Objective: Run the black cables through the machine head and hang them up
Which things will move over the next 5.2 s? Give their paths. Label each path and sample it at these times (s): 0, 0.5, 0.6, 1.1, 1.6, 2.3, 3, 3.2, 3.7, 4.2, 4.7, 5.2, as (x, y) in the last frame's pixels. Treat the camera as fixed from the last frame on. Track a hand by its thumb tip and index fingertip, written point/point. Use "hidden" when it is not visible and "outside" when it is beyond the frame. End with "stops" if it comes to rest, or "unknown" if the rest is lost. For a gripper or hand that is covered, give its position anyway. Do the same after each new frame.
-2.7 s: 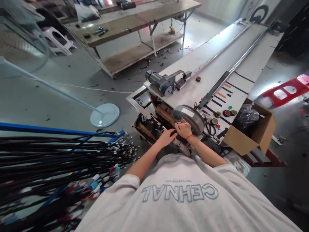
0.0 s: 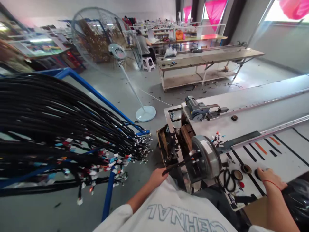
black cable harness with connectors: (178, 165) (187, 160) (189, 159) (189, 159) (191, 162) (178, 166) (186, 161) (187, 161) (179, 164) (180, 162) stops
right hand: (258, 167)/(263, 164) (243, 183)/(255, 196) (244, 182)/(254, 195) (245, 183)/(255, 197) (246, 183)/(254, 197) (245, 183)/(255, 196) (246, 183)/(256, 197) (246, 183)/(255, 197) stops

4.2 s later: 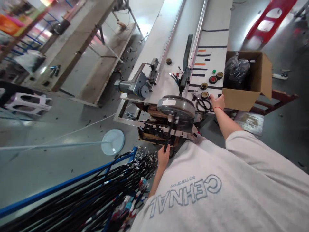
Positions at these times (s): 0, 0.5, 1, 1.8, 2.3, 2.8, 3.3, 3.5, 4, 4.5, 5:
black cable harness with connectors: (172, 132) (171, 130) (172, 131) (170, 133) (174, 127) (173, 130) (174, 121) (174, 121) (162, 115) (159, 114) (171, 121)
right hand: (211, 95)/(221, 95) (211, 95)/(220, 96) (211, 94)/(220, 96) (211, 95)/(221, 96) (211, 95)/(220, 96) (191, 85)/(193, 84) (173, 94)/(175, 97) (189, 100)/(189, 106) (202, 109)/(204, 106) unknown

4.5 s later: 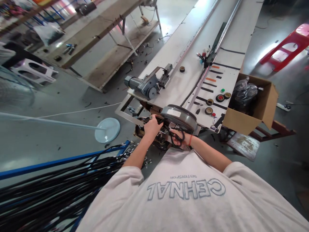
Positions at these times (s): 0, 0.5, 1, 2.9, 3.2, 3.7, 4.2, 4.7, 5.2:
black cable harness with connectors: (160, 119) (170, 129) (174, 128) (169, 129) (170, 131) (170, 132) (174, 134) (173, 135) (172, 136)
left hand: (163, 122)/(156, 118) (169, 128)/(170, 123) (175, 128)/(176, 130) (166, 128)/(168, 132) (167, 129)/(169, 133) (172, 136)/(172, 135) (173, 146)/(173, 147) (171, 148)/(171, 151) (170, 146)/(169, 149)

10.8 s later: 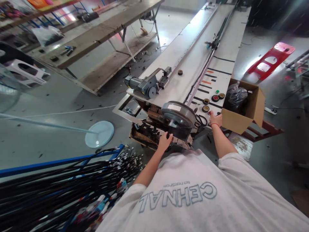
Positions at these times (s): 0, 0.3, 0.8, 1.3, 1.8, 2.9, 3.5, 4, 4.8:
left hand: (172, 135)/(171, 137) (170, 150)/(169, 152) (161, 150)/(162, 154) (162, 143)/(163, 145) (164, 144)/(166, 149) (171, 141)/(171, 144) stops

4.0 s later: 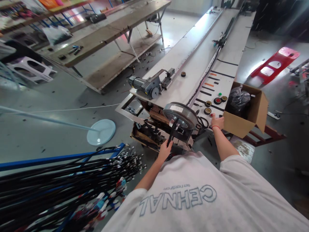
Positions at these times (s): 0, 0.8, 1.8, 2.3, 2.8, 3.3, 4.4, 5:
left hand: (172, 141)/(172, 144) (172, 141)/(172, 144) (167, 149)/(167, 151) (168, 144)/(168, 146) (170, 144)/(169, 148) (171, 145)/(171, 149) (170, 143)/(170, 146) (172, 141)/(172, 144)

